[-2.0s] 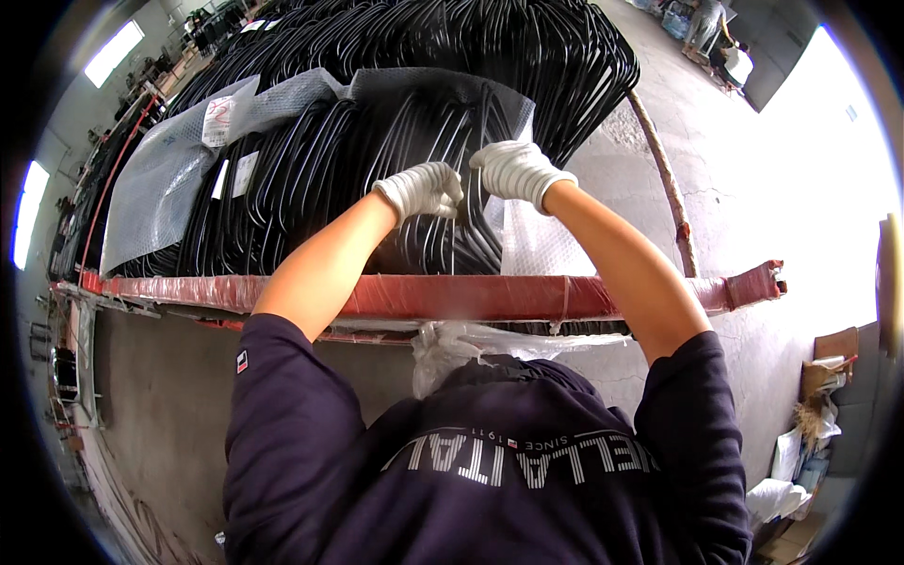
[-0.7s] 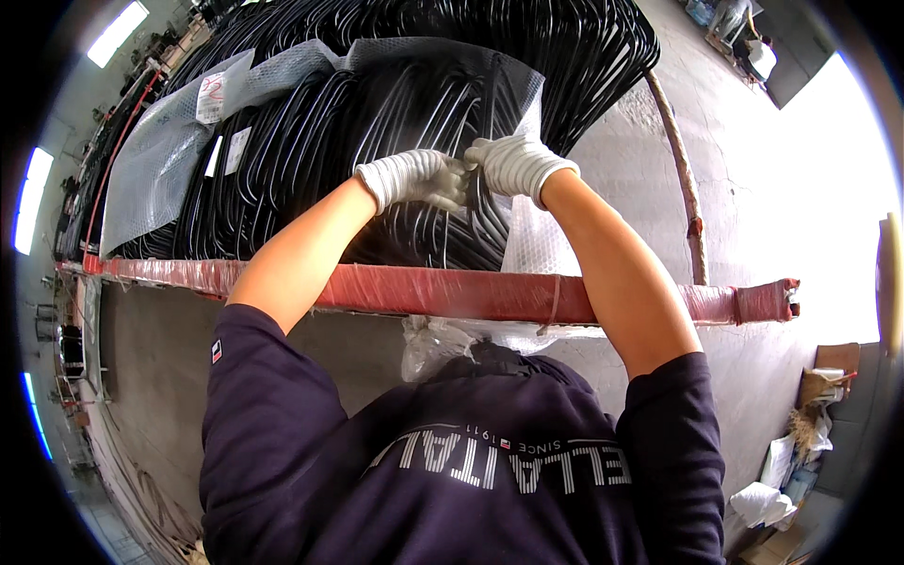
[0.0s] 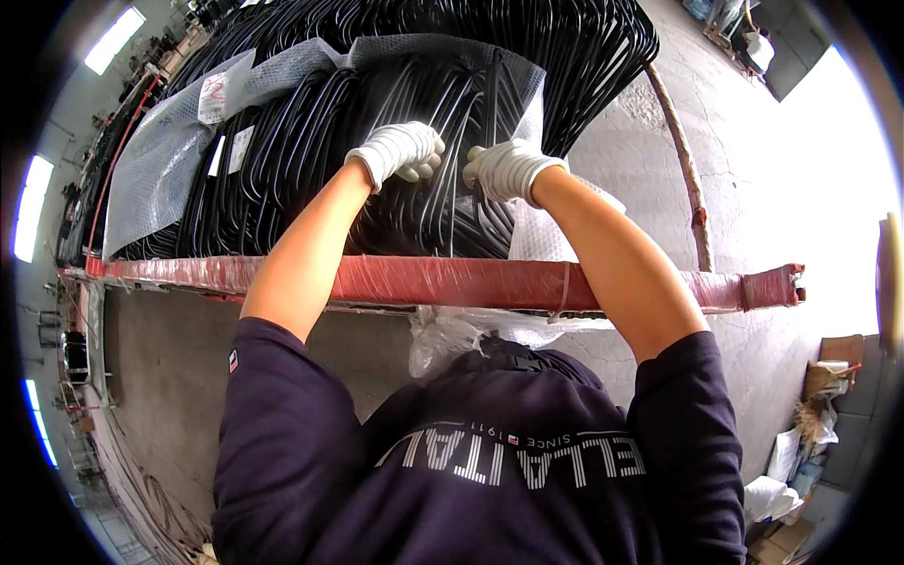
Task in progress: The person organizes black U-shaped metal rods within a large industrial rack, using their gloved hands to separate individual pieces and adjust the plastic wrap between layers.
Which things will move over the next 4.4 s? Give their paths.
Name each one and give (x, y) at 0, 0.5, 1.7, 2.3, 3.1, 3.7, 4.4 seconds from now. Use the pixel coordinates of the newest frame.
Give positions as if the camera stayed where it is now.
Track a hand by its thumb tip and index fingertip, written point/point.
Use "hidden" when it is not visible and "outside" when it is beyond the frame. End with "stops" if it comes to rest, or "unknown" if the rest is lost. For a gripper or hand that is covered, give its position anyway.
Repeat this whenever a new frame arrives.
left hand: (423, 160)/(438, 150) (422, 148)/(431, 142) (440, 179)/(445, 172) (438, 174)/(451, 169) (447, 175)/(456, 168) (436, 183)/(446, 179) (402, 169)/(402, 174)
right hand: (488, 187)/(471, 177) (490, 188)/(474, 179) (487, 191)/(456, 184) (480, 200)/(461, 194) (468, 171)/(457, 156) (471, 183)/(439, 148) (468, 185)/(452, 169)

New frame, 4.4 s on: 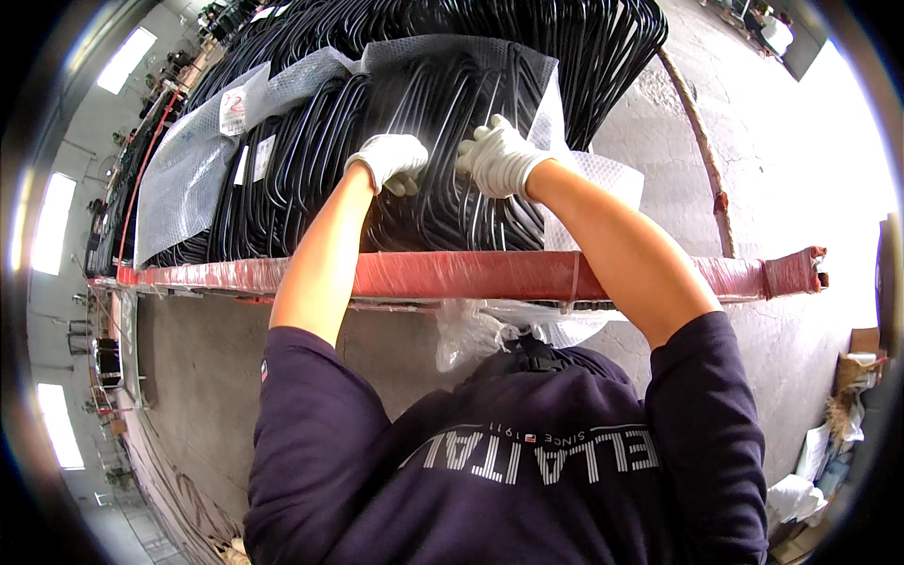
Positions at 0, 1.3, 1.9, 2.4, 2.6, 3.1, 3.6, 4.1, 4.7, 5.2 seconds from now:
left hand: (419, 169)/(420, 174) (448, 170)/(451, 165) (439, 167)/(448, 161) (430, 183)/(444, 183) (441, 149)/(445, 157) (446, 178)/(453, 172) (457, 169)/(462, 168) (455, 166)/(454, 165) (458, 162)/(468, 156) (449, 162)/(455, 158)
right hand: (484, 180)/(468, 166) (487, 193)/(455, 178) (483, 187)/(464, 180) (472, 176)/(465, 173) (471, 170)/(478, 172) (474, 167)/(479, 171) (478, 171)/(462, 169) (478, 184)/(456, 169) (479, 194)/(469, 185) (480, 194)/(477, 193)

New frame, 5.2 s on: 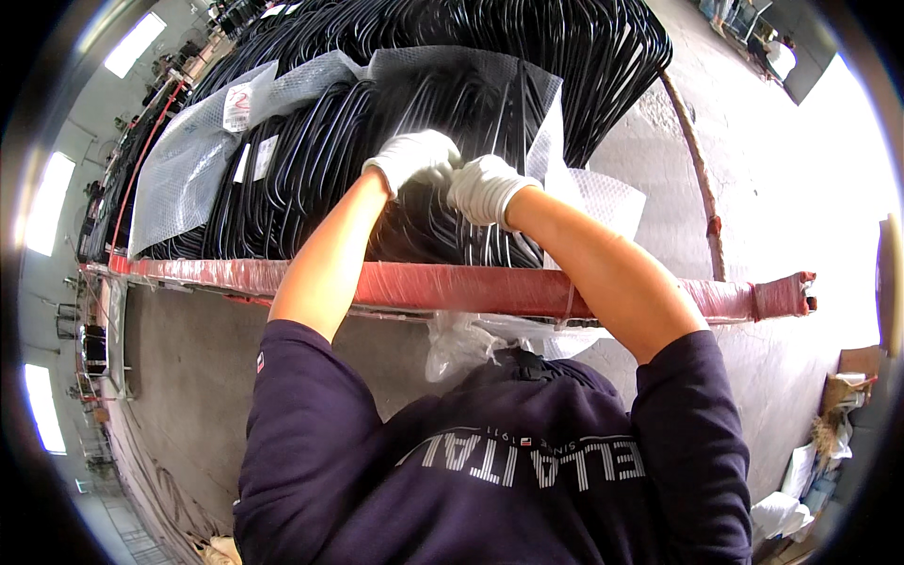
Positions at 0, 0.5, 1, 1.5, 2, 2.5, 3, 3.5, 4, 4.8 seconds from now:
left hand: (449, 174)/(456, 170) (424, 170)/(425, 168) (441, 172)/(445, 176) (428, 185)/(445, 183) (422, 164)/(439, 149) (424, 163)/(439, 149) (425, 162)/(434, 150) (434, 156)/(439, 159) (445, 142)/(457, 165) (414, 117)/(411, 129)
right hand: (479, 209)/(475, 207) (470, 207)/(470, 205) (467, 203)/(450, 203) (464, 209)/(439, 199) (473, 213)/(453, 202) (473, 222)/(450, 204) (466, 221)/(448, 207) (471, 220)/(448, 204) (473, 219)/(454, 213) (467, 219)/(457, 213)

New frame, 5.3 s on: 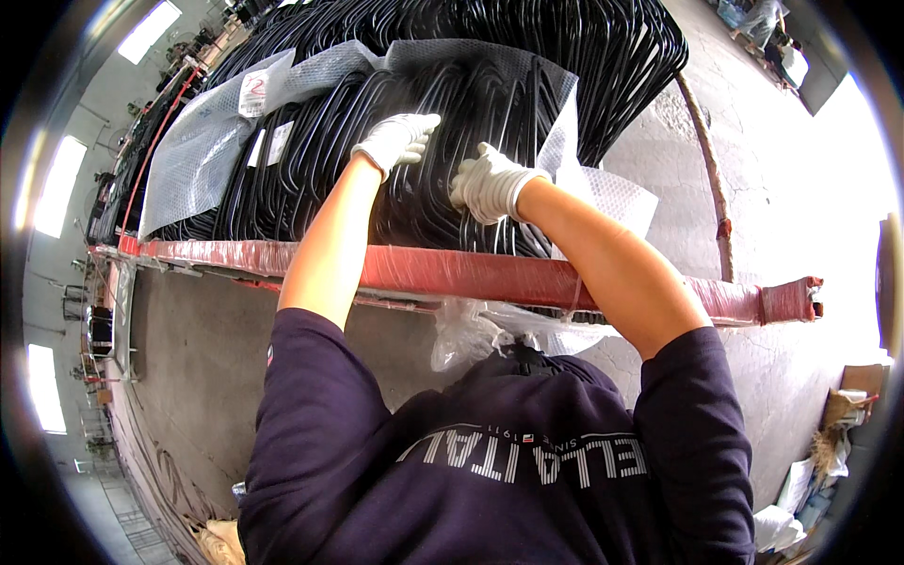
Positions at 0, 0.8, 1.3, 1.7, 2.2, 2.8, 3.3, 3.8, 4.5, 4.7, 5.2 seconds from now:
bunch of black U-shaped metal rods: (507, 165) (509, 164) (506, 164) (508, 165) (509, 166) (505, 167) (496, 168) (495, 154) (485, 176) stops
left hand: (435, 116)/(432, 129) (452, 130)/(449, 125) (471, 164)/(466, 171) (446, 144)/(469, 148) (446, 148)/(472, 150) (456, 146)/(467, 147) (481, 132)/(497, 152) (492, 128)/(497, 138) (428, 124)/(433, 136) (433, 128)/(433, 142) (435, 129)/(441, 143)
right hand: (477, 210)/(469, 205) (478, 205)/(467, 202) (481, 207)/(471, 207) (481, 207)/(469, 204) (479, 206)/(464, 201) (477, 210)/(464, 205) (488, 213)/(469, 210) (474, 213)/(484, 198) (454, 212)/(475, 211) stops

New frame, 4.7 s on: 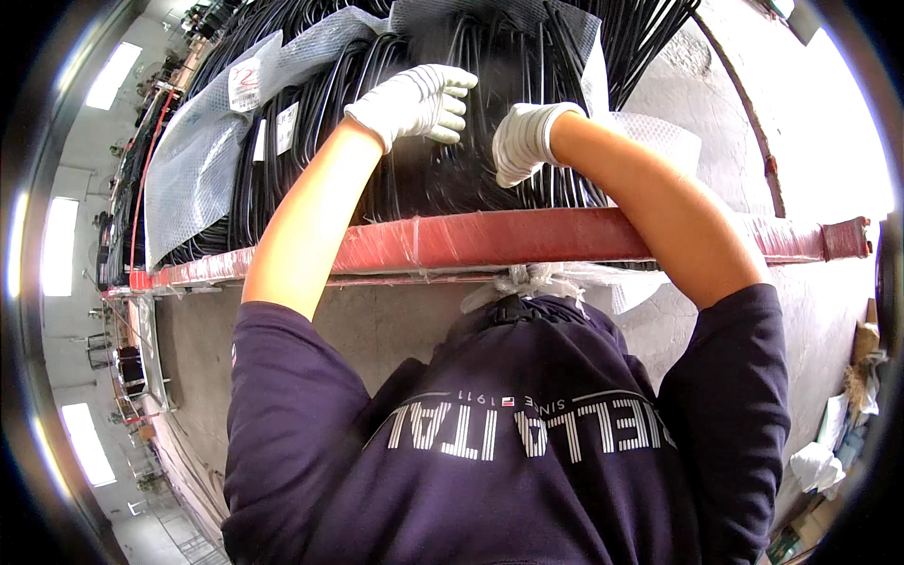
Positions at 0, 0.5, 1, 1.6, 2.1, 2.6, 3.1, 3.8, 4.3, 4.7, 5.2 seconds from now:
bunch of black U-shaped metal rods: (540, 124) (539, 125) (528, 118) (526, 117) (532, 119) (522, 123) (517, 122) (517, 123) (519, 119) (518, 117) (521, 109)
left hand: (475, 79)/(470, 96) (473, 81)/(478, 97) (466, 69)/(474, 95) (442, 65)/(482, 98) (463, 60)/(487, 80) (438, 72)/(442, 82) (441, 103)/(441, 105) (441, 98)/(442, 105) (444, 97)/(447, 104) (444, 94)/(445, 103) (455, 102)/(449, 114)
right hand: (511, 169)/(529, 165) (510, 172)/(526, 172) (491, 176)/(506, 158) (484, 168)/(492, 156) (492, 181)/(505, 175) (489, 169)/(495, 164) (482, 170)/(478, 143) (484, 162)/(481, 148) (487, 162)/(478, 144) (483, 164)/(477, 150) (490, 170)/(473, 149)

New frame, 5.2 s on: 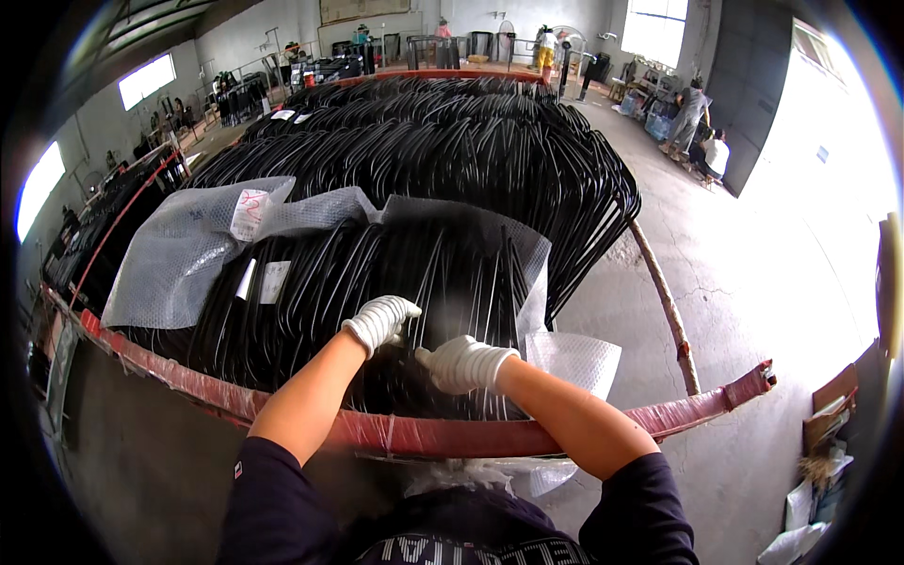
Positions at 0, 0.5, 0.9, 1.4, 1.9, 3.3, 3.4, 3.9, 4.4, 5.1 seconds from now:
left hand: (420, 309)/(411, 315) (430, 310)/(424, 315) (427, 310)/(417, 312) (424, 306)/(420, 313) (429, 302)/(423, 309) (432, 303)/(424, 303) (433, 304)/(425, 304) (433, 303)/(431, 305) (429, 322)/(431, 320) (423, 348)/(424, 314)
right hand: (442, 376)/(429, 355) (442, 373)/(431, 353) (441, 370)/(432, 353) (439, 372)/(431, 353) (442, 372)/(436, 354) (440, 370)/(436, 353) (441, 370)/(437, 353) (443, 371)/(436, 354) (445, 372)/(442, 367) (447, 375)/(442, 370)

